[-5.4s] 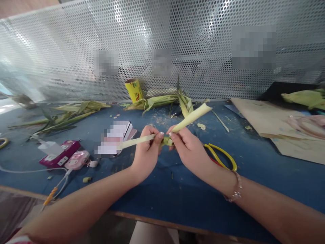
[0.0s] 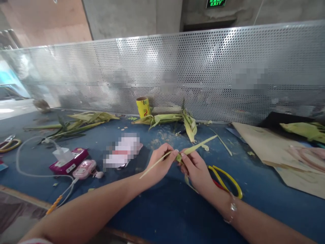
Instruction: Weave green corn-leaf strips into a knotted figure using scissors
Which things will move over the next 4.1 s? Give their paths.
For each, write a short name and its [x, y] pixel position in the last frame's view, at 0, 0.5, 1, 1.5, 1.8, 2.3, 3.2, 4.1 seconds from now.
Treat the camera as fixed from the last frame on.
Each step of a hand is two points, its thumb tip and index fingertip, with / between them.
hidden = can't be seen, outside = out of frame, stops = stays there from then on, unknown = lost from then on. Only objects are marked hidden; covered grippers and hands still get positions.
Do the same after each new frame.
knotted green corn-leaf strips: [179, 157] [177, 162] [182, 163] [179, 160] [183, 161] [179, 159] [181, 157] [185, 167]
left hand: [176, 151]/[172, 158] [173, 149]/[169, 159] [176, 159]/[175, 167] [173, 150]/[170, 159] [175, 156]/[174, 165] [173, 148]/[169, 158] [170, 149]/[168, 158] [176, 155]/[177, 167]
right hand: [180, 154]/[179, 157] [179, 158]/[179, 164] [185, 154]/[184, 160] [184, 156]/[185, 162] [186, 153]/[187, 159] [186, 155]/[187, 160] [190, 152]/[192, 158] [188, 158]/[188, 161]

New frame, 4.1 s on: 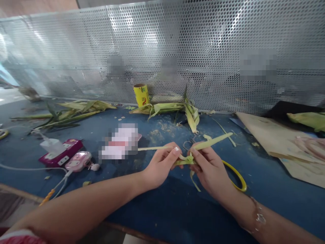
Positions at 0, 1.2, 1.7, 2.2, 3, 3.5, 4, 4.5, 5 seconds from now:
knotted green corn-leaf strips: [188, 160] [189, 154] [190, 150] [181, 153] [190, 145] [191, 148] [192, 154] [193, 153] [190, 156]
left hand: [179, 147]/[179, 159] [192, 161]/[178, 165] [189, 158]/[180, 164] [175, 139]/[172, 150] [175, 139]/[176, 143] [179, 140]/[183, 141] [180, 142]/[183, 153] [187, 153]/[191, 152] [188, 152]/[185, 154]
right hand: [191, 150]/[191, 153] [193, 144]/[194, 148] [193, 142]/[193, 146] [188, 150]/[186, 156] [195, 139]/[198, 149] [191, 141]/[197, 151] [191, 143]/[196, 153] [190, 144]/[198, 153] [188, 145]/[193, 154]

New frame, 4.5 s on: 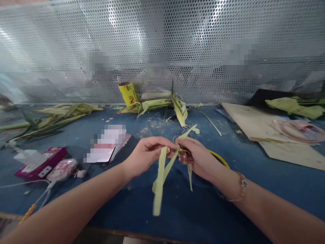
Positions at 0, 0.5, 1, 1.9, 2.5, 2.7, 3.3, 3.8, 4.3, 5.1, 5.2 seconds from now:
knotted green corn-leaf strips: [178, 149] [175, 152] [169, 147] [182, 129] [173, 137] [171, 140] [169, 150] [177, 140] [175, 144] [172, 145] [171, 144]
left hand: [171, 149]/[175, 148] [170, 149]/[169, 151] [161, 134]/[163, 141] [156, 144]/[164, 141] [157, 132]/[160, 137] [156, 129]/[162, 132] [163, 138]/[173, 132] [167, 146]/[172, 133] [167, 147]/[170, 148] [172, 146]/[163, 152] [171, 144]/[162, 150]
right hand: [175, 140]/[184, 148] [173, 141]/[179, 149] [177, 138]/[172, 136] [192, 128]/[189, 128] [178, 138]/[178, 137] [174, 143]/[175, 141] [173, 152]/[173, 148] [181, 144]/[173, 133] [179, 148]/[170, 136] [176, 152]/[174, 130] [176, 153]/[174, 129]

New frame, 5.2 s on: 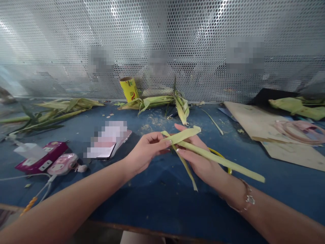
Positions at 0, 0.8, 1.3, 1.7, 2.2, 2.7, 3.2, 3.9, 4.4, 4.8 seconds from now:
knotted green corn-leaf strips: [173, 141] [161, 135] [167, 142] [170, 146] [163, 138] [171, 148] [168, 146] [164, 136] stops
left hand: [173, 141]/[163, 147] [162, 132]/[151, 138] [167, 137]/[155, 142] [174, 153]/[164, 151] [165, 138]/[153, 139] [175, 158]/[164, 155] [171, 150]/[162, 149] [160, 127]/[161, 130] [155, 126]/[158, 129] [157, 130]/[155, 132]
right hand: [177, 150]/[177, 126] [177, 159]/[168, 147] [175, 159]/[168, 153] [178, 140]/[174, 145] [181, 133]/[184, 132] [193, 124]/[194, 126] [197, 125]/[194, 127] [184, 132]/[183, 135] [181, 146]/[182, 156] [177, 153]/[173, 149]

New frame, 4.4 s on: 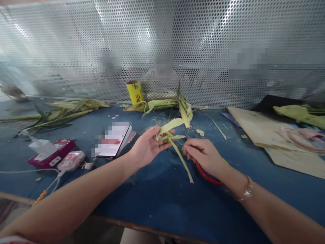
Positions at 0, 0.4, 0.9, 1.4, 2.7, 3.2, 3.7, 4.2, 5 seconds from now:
knotted green corn-leaf strips: [167, 136] [168, 137] [171, 139] [170, 140] [173, 150] [165, 143] [171, 151] [171, 152] [173, 154]
left hand: [160, 127]/[164, 131] [163, 132]/[161, 133] [172, 141]/[172, 142] [170, 147]/[171, 134] [178, 147]/[170, 135] [166, 134]/[158, 129] [178, 147]/[168, 138] [179, 157]/[171, 140] [178, 144]/[183, 147]
right hand: [185, 147]/[186, 157] [181, 155]/[177, 151] [179, 161]/[172, 157] [183, 154]/[173, 149] [175, 145]/[179, 151] [177, 142]/[172, 145] [179, 145]/[174, 146] [176, 148]/[170, 146] [184, 133]/[173, 143]

